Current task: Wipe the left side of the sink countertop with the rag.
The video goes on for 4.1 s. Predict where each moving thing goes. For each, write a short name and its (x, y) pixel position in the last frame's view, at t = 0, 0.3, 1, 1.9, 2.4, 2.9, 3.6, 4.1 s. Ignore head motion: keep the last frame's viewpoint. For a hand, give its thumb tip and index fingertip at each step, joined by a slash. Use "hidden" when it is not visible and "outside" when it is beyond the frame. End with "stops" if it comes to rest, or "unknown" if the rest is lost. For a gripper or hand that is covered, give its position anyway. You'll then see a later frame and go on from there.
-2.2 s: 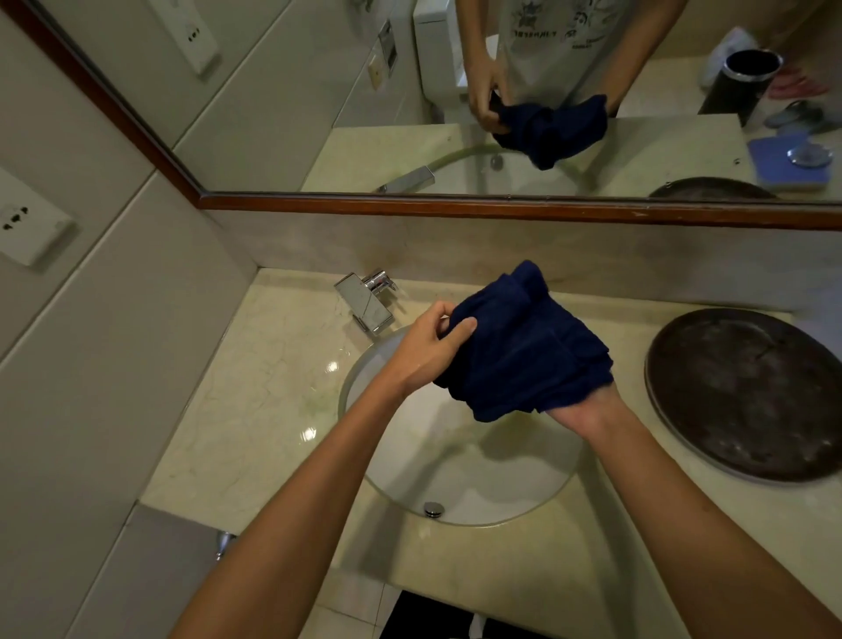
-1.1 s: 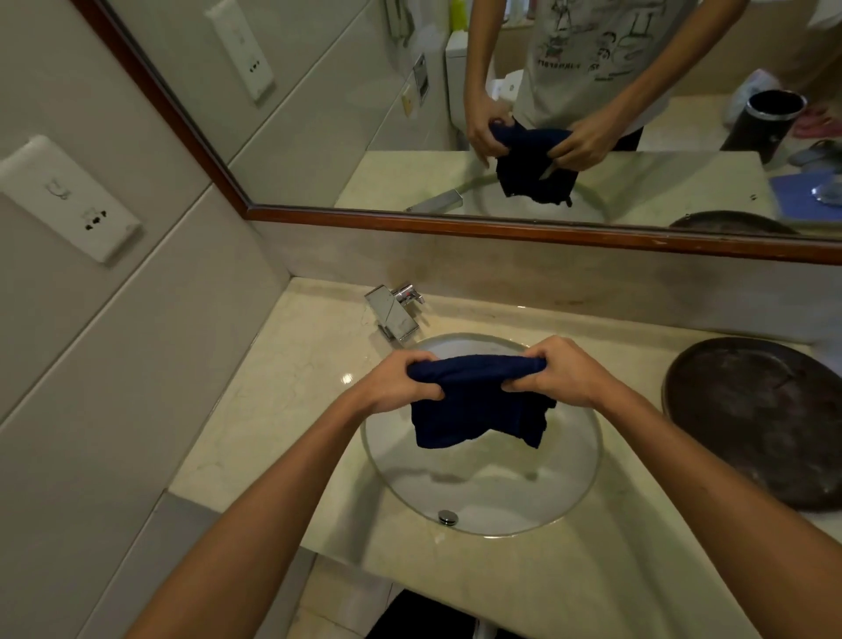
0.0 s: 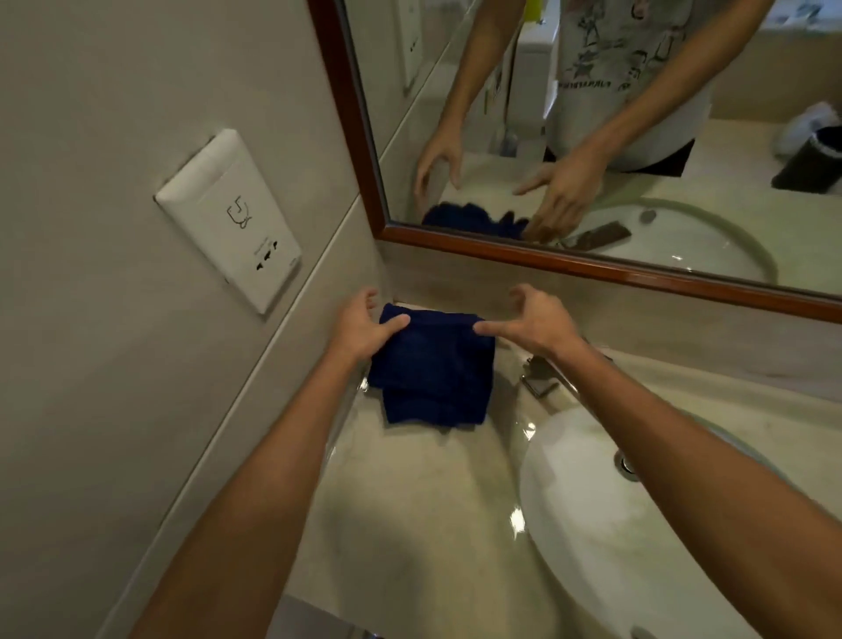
dark blue rag: (434, 366) (436, 358) (423, 356) (476, 369) (419, 363) (372, 500) (516, 618) (545, 625)
left hand: (405, 317)/(378, 294) (432, 352)/(417, 337) (443, 324)/(408, 312) (499, 339)/(464, 323) (440, 336)/(405, 318) (395, 462)/(357, 434) (530, 575)/(474, 539) (548, 573)/(495, 540)
right hand: (472, 326)/(508, 298) (532, 343)/(547, 323) (535, 362)/(546, 351) (529, 369)/(542, 348) (532, 363)/(545, 347) (538, 365)/(550, 346) stops

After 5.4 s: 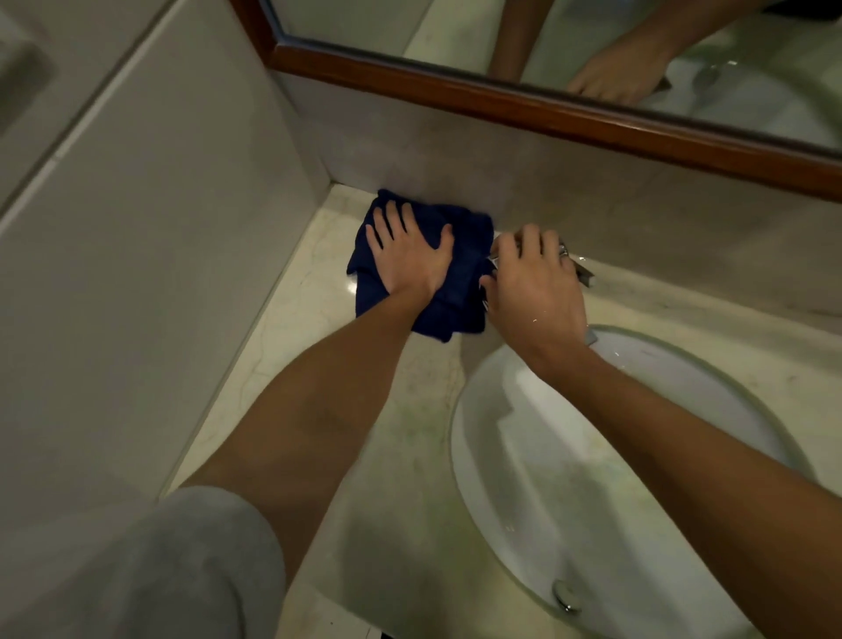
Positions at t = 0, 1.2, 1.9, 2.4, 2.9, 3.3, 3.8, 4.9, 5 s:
dark blue rag: (424, 265) (399, 594) (431, 623) outside (409, 543) (385, 362) (382, 352) (386, 317) (397, 311)
left hand: (444, 229)/(401, 209) (406, 519)/(344, 493) (432, 536)/(371, 508) (538, 601)/(468, 565) (411, 463)/(365, 435) (393, 312)/(350, 294) (372, 407)/(370, 350) (398, 276)/(377, 255) (401, 307)/(388, 282)
right hand: (493, 277)/(511, 252) (492, 276)/(517, 249) (485, 281)/(516, 247) (490, 279)/(517, 236) (494, 279)/(512, 248) (493, 276)/(511, 249) (492, 277)/(513, 253) stops

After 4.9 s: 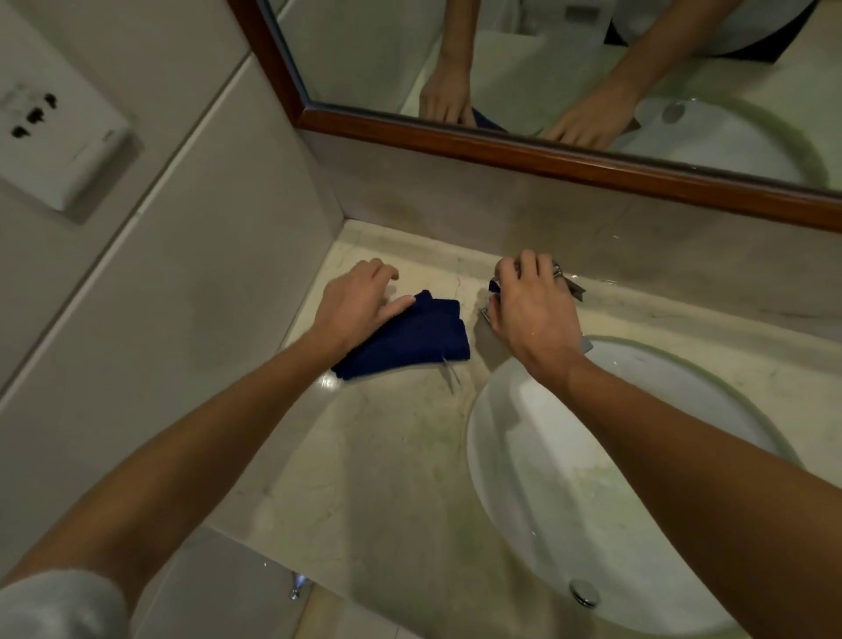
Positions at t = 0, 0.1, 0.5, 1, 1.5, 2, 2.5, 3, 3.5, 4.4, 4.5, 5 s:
dark blue rag: (405, 335) (415, 329) (419, 290) (463, 263) (493, 259) (491, 262) (486, 264) (583, 290) (581, 284) (699, 325) (638, 307) (604, 312)
left hand: (412, 299)/(391, 281) (416, 327)/(402, 304) (451, 310)/(431, 292) (457, 270)/(446, 252) (482, 262)/(480, 247) (474, 351)/(458, 325) (468, 353)/(452, 322) stops
right hand: (497, 292)/(512, 277) (497, 293)/(513, 277) (498, 293)/(511, 278) (499, 294)/(510, 276) (500, 297)/(511, 278) (492, 282)/(502, 260) (530, 301)/(534, 281) (614, 319)/(626, 299) (532, 289)/(526, 277) (656, 323)/(653, 295) (596, 306)/(592, 279) (555, 335)/(534, 321)

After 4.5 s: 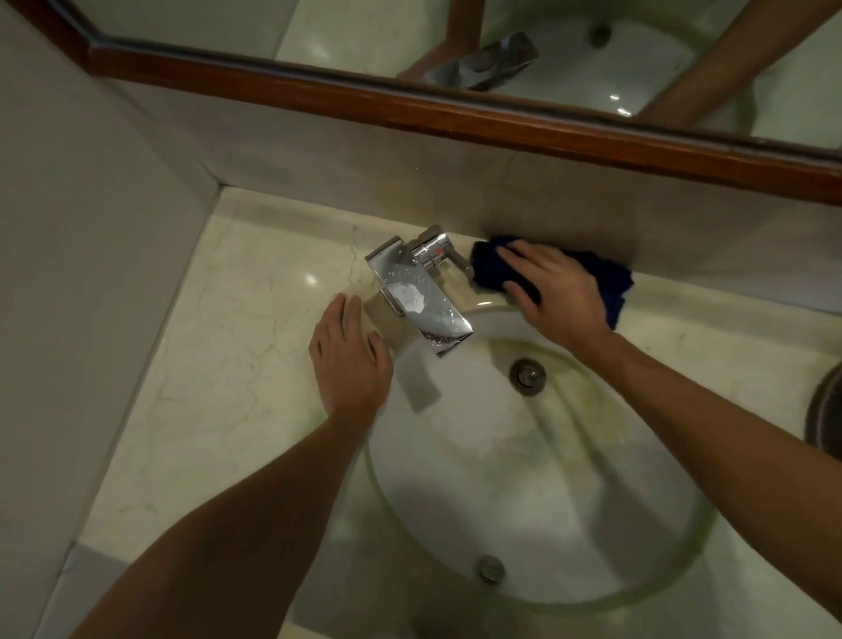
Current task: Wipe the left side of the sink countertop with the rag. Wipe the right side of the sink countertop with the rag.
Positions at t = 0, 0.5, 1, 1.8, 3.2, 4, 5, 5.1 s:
dark blue rag: (553, 278) (514, 287) (566, 279) (722, 341) (542, 433) (554, 399) (827, 437) (837, 442)
left hand: (370, 336)/(351, 303) (372, 334)/(353, 302) (374, 334)/(354, 303) (377, 348)/(369, 318) (487, 359)/(578, 399) (503, 339)/(545, 345) (811, 391)/(810, 383) (834, 396)/(839, 384)
right hand: (509, 279)/(505, 248) (462, 317)/(444, 299) (525, 292)/(521, 260) (678, 336)/(691, 298) (551, 489)/(603, 408) (656, 369)/(626, 373) outside outside

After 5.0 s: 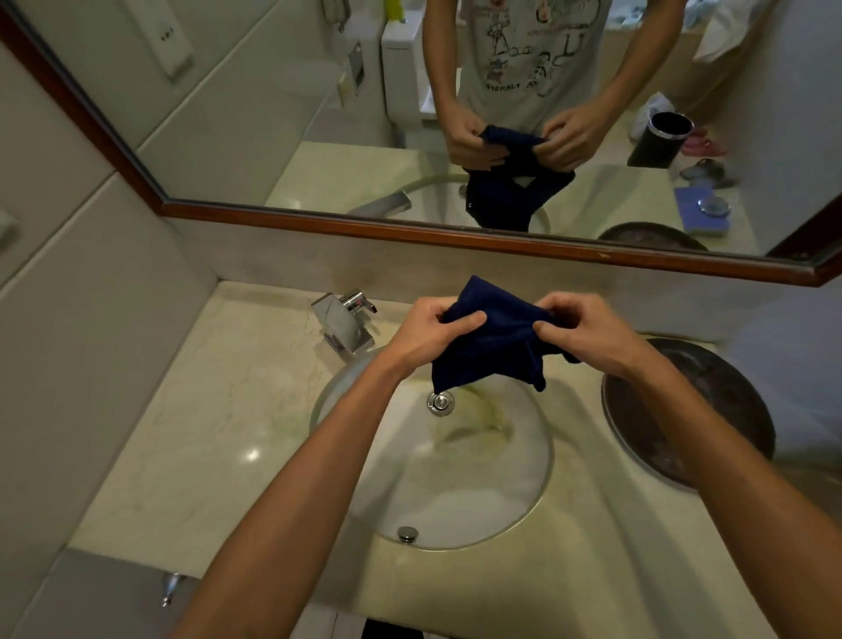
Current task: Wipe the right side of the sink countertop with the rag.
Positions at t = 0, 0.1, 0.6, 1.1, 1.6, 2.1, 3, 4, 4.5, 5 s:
dark blue rag: (497, 337) (505, 341) (500, 415) (483, 361) (477, 341) (483, 339) (543, 368) (577, 492) (713, 592) (603, 560)
left hand: (481, 315)/(486, 315) (493, 317)/(500, 315) (468, 381)/(474, 387) (451, 321)/(447, 333) (417, 427)/(423, 427) (436, 456)/(440, 465) (436, 489)/(438, 506) (441, 491)/(440, 512) stops
right hand: (536, 325)/(528, 325) (538, 339)/(533, 326) (508, 398)/(513, 401) (494, 324)/(502, 299) (439, 342)/(454, 319) (452, 336)/(465, 318) (511, 362)/(534, 337) (549, 480)/(572, 447) (682, 570)/(710, 535) (566, 539)/(598, 504)

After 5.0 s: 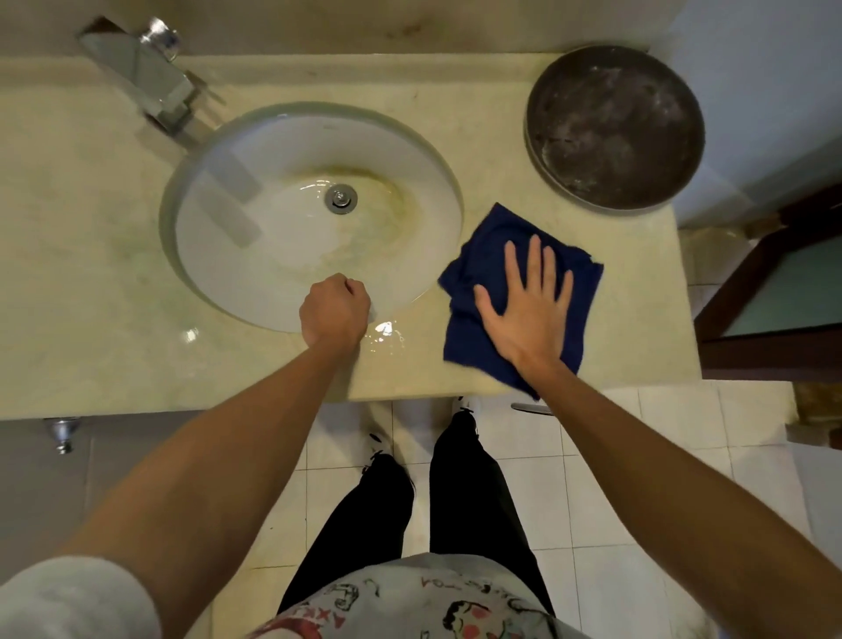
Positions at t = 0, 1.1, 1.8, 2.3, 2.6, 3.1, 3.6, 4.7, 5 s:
dark blue rag: (520, 299) (212, 348) (459, 330) (491, 221) (488, 220) (499, 217) (502, 222) (468, 258) (478, 266)
left hand: (346, 280)/(349, 302) (204, 232)/(209, 262) (251, 268)/(261, 272) (268, 266)/(267, 272) (270, 264)/(266, 273) (466, 253)/(463, 222) (456, 237)/(463, 229) (447, 272)/(433, 270) (331, 289)/(330, 303)
right hand: (482, 288)/(515, 249) (179, 387)/(186, 332) (426, 324)/(448, 276) (459, 215)/(480, 172) (468, 235)/(481, 196) (501, 242)/(503, 239) (521, 232)/(515, 230) (489, 296)/(493, 261) (495, 290)/(486, 258)

